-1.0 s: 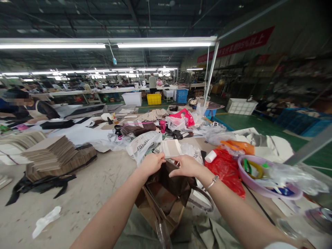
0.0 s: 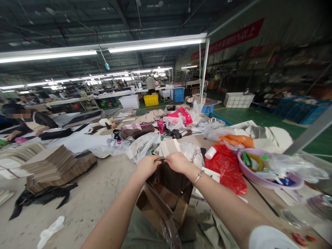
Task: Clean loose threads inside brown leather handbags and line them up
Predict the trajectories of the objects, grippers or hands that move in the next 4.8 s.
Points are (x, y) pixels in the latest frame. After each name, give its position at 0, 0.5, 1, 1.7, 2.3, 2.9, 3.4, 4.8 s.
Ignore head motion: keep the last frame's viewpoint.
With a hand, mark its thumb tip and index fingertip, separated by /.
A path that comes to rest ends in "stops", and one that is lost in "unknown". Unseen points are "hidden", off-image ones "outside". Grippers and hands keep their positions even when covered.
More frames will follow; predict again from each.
left hand: (160, 162)/(159, 162) (159, 160)/(159, 162) (152, 175)/(149, 160) (158, 168)/(155, 165) (155, 166)/(156, 167) (156, 166)/(154, 164) (155, 166)/(155, 167) (154, 163)/(154, 164)
right hand: (165, 160)/(169, 163) (161, 164)/(162, 160) (162, 160)/(163, 161) (165, 160)/(167, 162) (164, 161)/(165, 163) (164, 160)/(166, 163) (163, 162)/(165, 163) (157, 165)/(156, 160)

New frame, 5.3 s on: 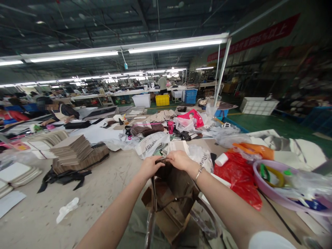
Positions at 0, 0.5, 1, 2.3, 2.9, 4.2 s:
brown leather handbag: (170, 195) (171, 195) (172, 193) (169, 194) (171, 193) (163, 189)
left hand: (163, 164)/(163, 157) (163, 160)/(163, 158) (163, 159)/(164, 160) (158, 163)/(158, 156) (159, 158)/(160, 160) (154, 166)/(152, 160)

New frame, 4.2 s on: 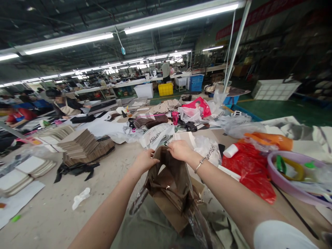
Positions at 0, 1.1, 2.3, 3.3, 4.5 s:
brown leather handbag: (169, 184) (175, 187) (177, 188) (172, 190) (173, 190)
left hand: (158, 161)/(156, 154) (161, 174)/(163, 166) (160, 166)/(162, 159) (155, 166)/(155, 168) (152, 173)/(154, 172)
right hand: (169, 150)/(171, 150) (174, 163)/(166, 148) (172, 157)/(168, 160) (168, 159)/(172, 159) (182, 164)/(180, 163)

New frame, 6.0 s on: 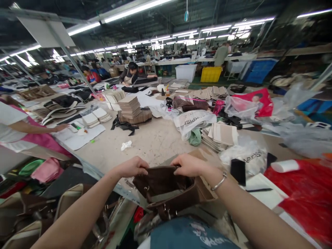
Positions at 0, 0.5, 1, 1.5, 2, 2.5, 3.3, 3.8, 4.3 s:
brown leather handbag: (167, 190) (162, 188) (166, 185) (171, 200) (159, 200) (159, 204) (149, 216) (158, 231) (164, 226)
left hand: (147, 175)/(148, 177) (149, 173)/(149, 175) (154, 168)/(153, 171) (163, 180)/(160, 181) (175, 179)/(176, 175) (184, 194)/(188, 186) (161, 203)/(166, 204) (161, 207)/(171, 209) (166, 196)/(175, 193)
right hand: (177, 175)/(172, 176) (171, 178)/(170, 171) (181, 178)/(186, 164) (191, 201)/(200, 178) (179, 234)/(174, 209) (166, 218)/(168, 210) (157, 237)/(157, 229) (185, 241)/(186, 218) (185, 226)/(187, 217)

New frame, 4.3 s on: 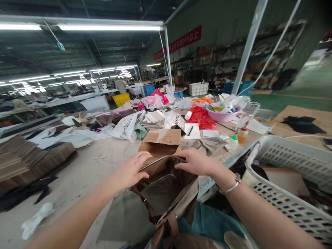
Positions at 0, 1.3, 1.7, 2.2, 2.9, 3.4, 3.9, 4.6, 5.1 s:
brown leather handbag: (166, 195) (162, 192) (164, 193) (163, 192) (164, 187) (173, 188) (174, 196) (171, 196) (168, 193)
left hand: (148, 173)/(152, 162) (157, 162)/(159, 164) (154, 162)/(155, 164) (154, 157)/(154, 160) (153, 156)/(156, 142) (169, 166)/(173, 143) (157, 169)/(175, 170) (167, 170)/(173, 169) (156, 171)/(161, 169)
right hand: (177, 167)/(173, 163) (171, 161)/(167, 160) (173, 165)/(169, 162) (172, 161)/(168, 146) (188, 189)/(181, 173) (194, 172)/(184, 168) (199, 181)/(183, 177) (190, 179)/(185, 180) (183, 181)/(190, 183)

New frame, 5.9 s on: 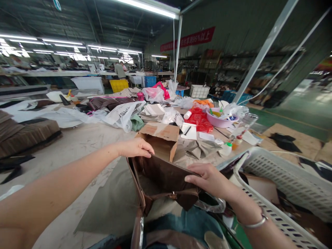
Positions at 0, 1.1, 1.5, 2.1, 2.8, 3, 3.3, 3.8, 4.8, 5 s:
brown leather handbag: (163, 185) (167, 190) (168, 194) (167, 201) (166, 198) (157, 199) (162, 198) (160, 192) (164, 195) (163, 194)
left hand: (150, 157)/(153, 157) (151, 158)/(154, 151) (152, 161)/(158, 159) (159, 161)/(162, 162) (145, 180)/(159, 154) (142, 174)/(155, 167) (143, 181)/(151, 177) unknown
right hand: (185, 179)/(187, 183) (166, 155)/(162, 154) (177, 156)/(172, 157) (182, 161)/(178, 163) (170, 155)/(163, 151) (175, 166)/(167, 166) (179, 168)/(173, 167) (178, 167)/(173, 165) (178, 169)/(174, 170) (177, 168)/(174, 169)

